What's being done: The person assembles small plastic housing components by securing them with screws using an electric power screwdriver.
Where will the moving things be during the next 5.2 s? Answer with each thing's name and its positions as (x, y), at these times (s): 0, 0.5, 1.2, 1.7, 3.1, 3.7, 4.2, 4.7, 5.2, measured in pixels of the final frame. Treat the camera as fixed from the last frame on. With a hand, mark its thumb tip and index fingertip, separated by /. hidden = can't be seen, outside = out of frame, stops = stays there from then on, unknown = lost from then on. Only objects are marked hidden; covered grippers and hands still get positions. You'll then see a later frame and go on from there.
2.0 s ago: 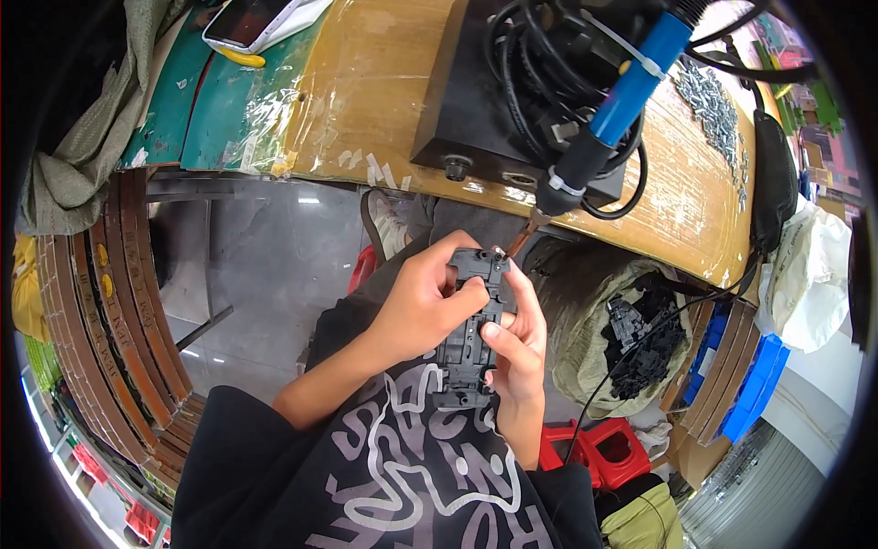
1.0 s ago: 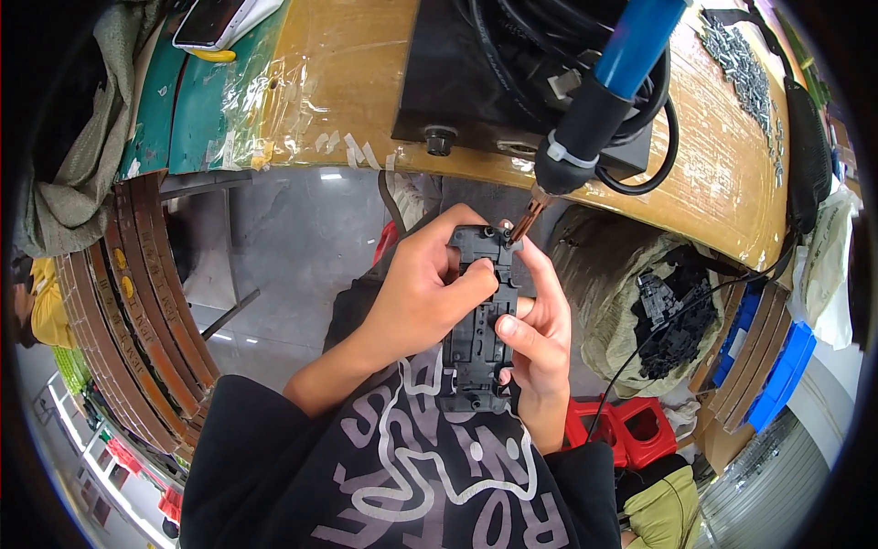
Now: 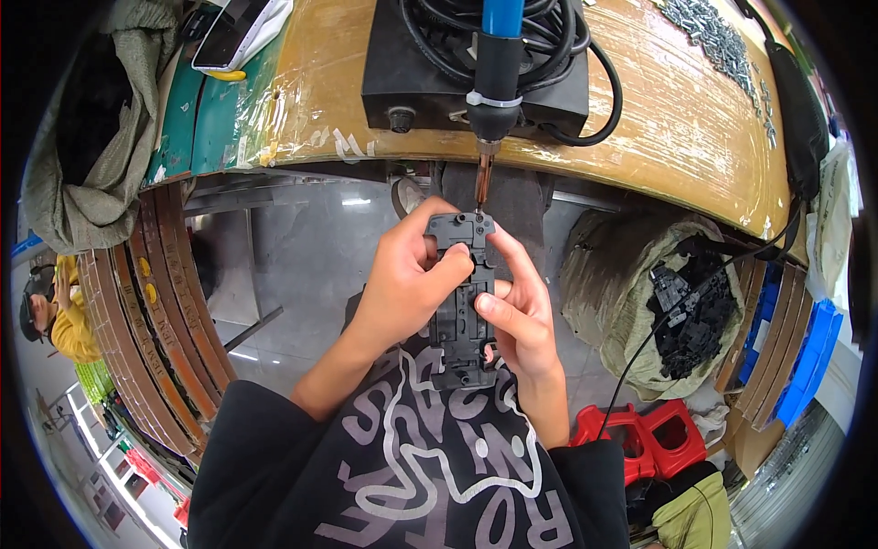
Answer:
black plastic toy car chassis: (462, 303) (488, 287) (683, 302) hidden hidden hidden hidden hidden hidden
left hand: (467, 252)/(464, 234) (483, 241)/(482, 224) (521, 258)/(519, 249) (524, 261)/(521, 252) (506, 261)/(506, 261) (460, 254)/(462, 263) (290, 228)/(303, 236) (130, 97)/(122, 102) (130, 81)/(124, 72)
right hand: (480, 297)/(485, 225) (502, 320)/(507, 272) (677, 325)/(674, 324) (680, 328)/(683, 326) (696, 294)/(716, 294) (667, 275)/(675, 254) (696, 61)/(694, 60) (686, 40)/(682, 29) (683, 34)/(685, 32)

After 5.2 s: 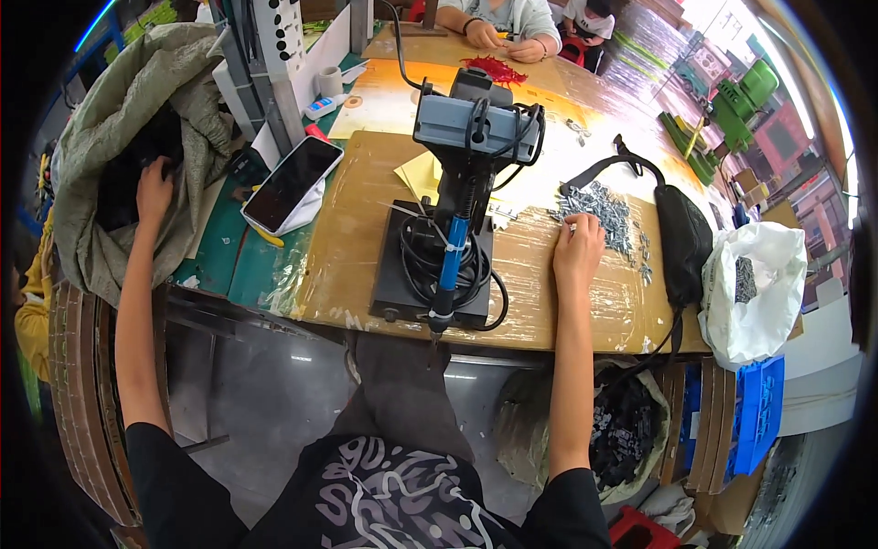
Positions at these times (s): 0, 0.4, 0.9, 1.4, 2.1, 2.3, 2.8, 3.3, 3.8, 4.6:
black plastic toy car chassis: hidden (177, 236) (387, 404) (398, 433) (413, 438) (412, 442) (418, 443) (422, 439) (440, 459) (414, 422)
small silver metal pin: hidden hidden (434, 409) (434, 400) (478, 401) (466, 411) (459, 414) (462, 405) (480, 413) hidden
left hand: (167, 174)/(164, 160) (191, 247)/(189, 236) (393, 437)/(372, 400) (407, 451)/(396, 426) (412, 462)/(402, 434) (415, 462)/(406, 434) (422, 463)/(415, 438) (421, 456)/(416, 435) (414, 419)/(442, 414) (425, 386)/(429, 374)
right hand: (570, 226)/(572, 223) (581, 227)/(581, 221) (440, 406)/(443, 398) (451, 403)/(442, 386) (470, 407)/(481, 396) (462, 417)/(470, 402) (470, 418)/(464, 404) (460, 410)/(465, 393) (483, 415)/(475, 407) (437, 394)/(439, 371)

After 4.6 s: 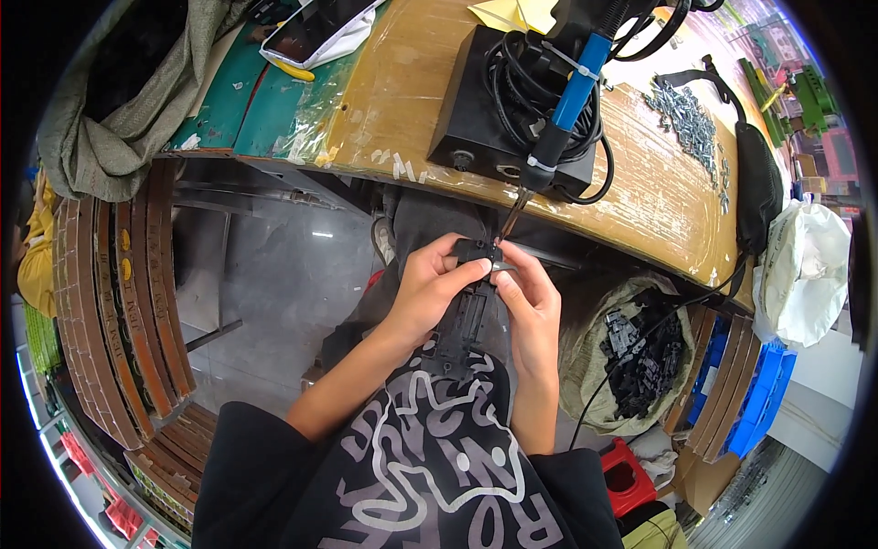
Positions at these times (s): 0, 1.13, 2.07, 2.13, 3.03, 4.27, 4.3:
black plastic toy car chassis: (464, 310) (471, 307) (468, 302) (469, 301) (468, 307) (654, 353) (654, 356)
right hand: (498, 277)/(502, 248) (488, 294)/(502, 241) (491, 285)/(505, 235) (491, 285)/(505, 234) (481, 296)/(501, 241) (634, 352)/(643, 364) (638, 355)/(648, 368)

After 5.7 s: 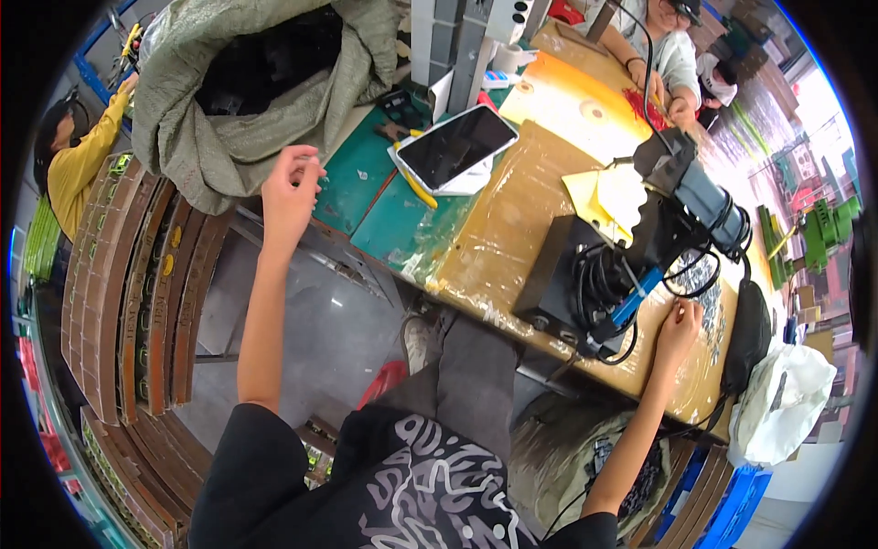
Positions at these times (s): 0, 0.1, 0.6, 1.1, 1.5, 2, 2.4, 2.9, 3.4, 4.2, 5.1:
black plastic toy car chassis: hidden hidden hidden hidden hidden hidden hidden (275, 92) (399, 301) (509, 448) (508, 459)
small silver metal pin: hidden hidden (672, 310) (669, 313) hidden hidden hidden hidden (646, 358) (542, 449) (542, 443)
left hand: (316, 162)/(316, 154) (312, 149)/(312, 142) (265, 96)/(260, 74) (252, 99)/(240, 84) (250, 98)/(242, 83) (257, 92)/(250, 81) (244, 92)/(238, 82) (236, 79)/(240, 81) (361, 239)/(370, 233) (519, 446)/(531, 406) (524, 463)/(549, 431)
right hand: (679, 306)/(680, 301) (682, 310)/(681, 307) (670, 315)/(674, 309) (670, 323)/(672, 315) (666, 323)/(667, 318) (669, 320)/(670, 319) (667, 316)/(669, 314) (667, 322)/(669, 318) (652, 362)/(662, 359) (539, 452)/(568, 449) (543, 446)/(565, 435)

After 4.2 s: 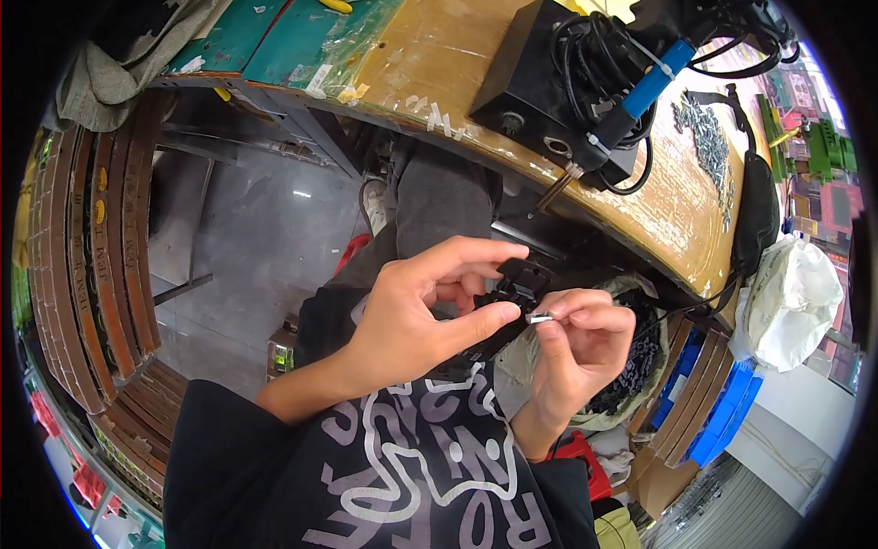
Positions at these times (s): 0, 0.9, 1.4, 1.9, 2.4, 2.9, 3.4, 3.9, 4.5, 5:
black plastic toy car chassis: (491, 318) (492, 335) (509, 325) (509, 318) (509, 316) (501, 333) (493, 350) (485, 366) (481, 291) (486, 284)
left hand: (507, 315)/(518, 250) (516, 340)/(549, 290) (517, 330)/(542, 287) (517, 327)/(536, 290) (514, 329)/(525, 259) (505, 317)/(524, 278) (506, 324)/(529, 287) (525, 317)/(534, 341) (508, 258)/(510, 254) (514, 245)/(512, 241)
right hand: (537, 323)/(580, 319) (541, 314)/(573, 296) (544, 307)/(567, 296) (537, 312)/(561, 295) (530, 317)/(534, 295) (528, 304)/(526, 287) (530, 310)/(529, 294) (558, 315)/(539, 310) (500, 303)/(513, 248) (491, 303)/(520, 234)

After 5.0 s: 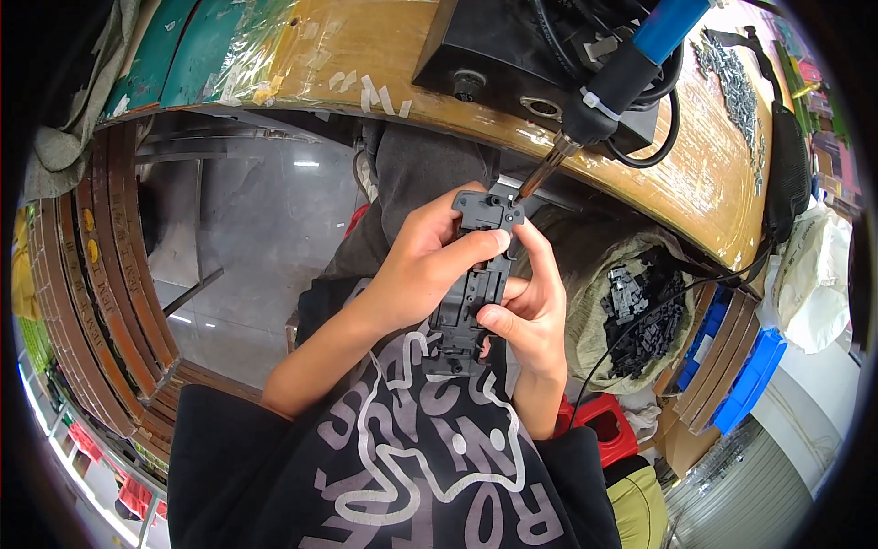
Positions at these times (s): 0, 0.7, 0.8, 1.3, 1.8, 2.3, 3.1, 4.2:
black plastic toy car chassis: (472, 285) (472, 280) (475, 278) (474, 278) (476, 277) (474, 278) (471, 285) (597, 277)
left hand: (501, 238)/(499, 232) (499, 228)/(497, 227) (503, 227)/(505, 226) (502, 229)/(505, 228) (506, 225)/(508, 224) (502, 224)/(506, 220) (501, 238)/(497, 239) (424, 217)/(425, 206)
right hand: (479, 308)/(514, 214) (484, 300)/(513, 210) (487, 297)/(518, 209) (487, 300)/(519, 207) (489, 300)/(524, 207) (483, 301)/(517, 206) (478, 307)/(515, 216) (598, 284)/(589, 283)

